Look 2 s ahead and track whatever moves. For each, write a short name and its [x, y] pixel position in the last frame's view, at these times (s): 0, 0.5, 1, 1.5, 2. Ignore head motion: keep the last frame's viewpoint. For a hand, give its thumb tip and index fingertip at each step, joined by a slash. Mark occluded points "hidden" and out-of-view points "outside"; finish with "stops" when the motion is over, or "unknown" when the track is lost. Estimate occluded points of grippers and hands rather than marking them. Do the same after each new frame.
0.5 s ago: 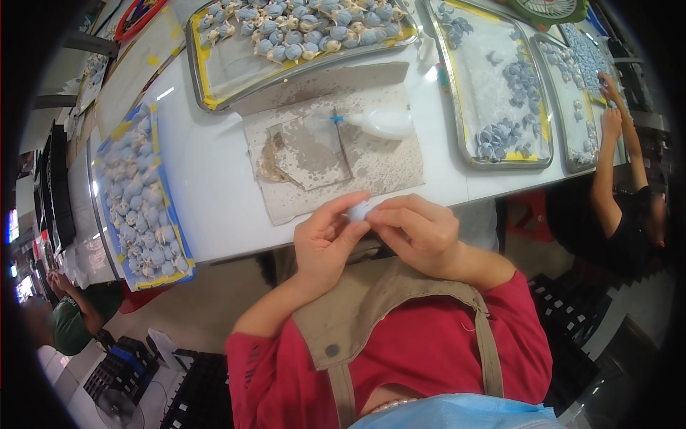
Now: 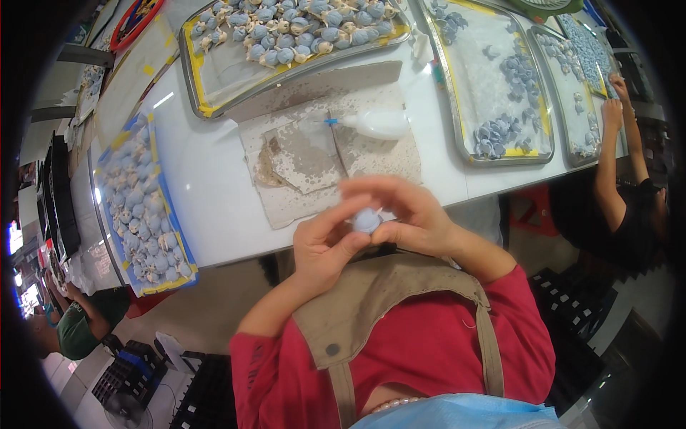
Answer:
small pale blue figurine: [367, 221] [353, 235] [345, 232] [345, 234] [339, 229]
left hand: [364, 236]/[365, 206] [349, 251]/[356, 222] [338, 250]/[346, 215] [356, 249]/[349, 218] [354, 241]/[349, 214]
right hand: [371, 229]/[360, 187] [358, 252]/[340, 213] [357, 239]/[330, 205] [357, 240]/[327, 207] [351, 230]/[326, 202]

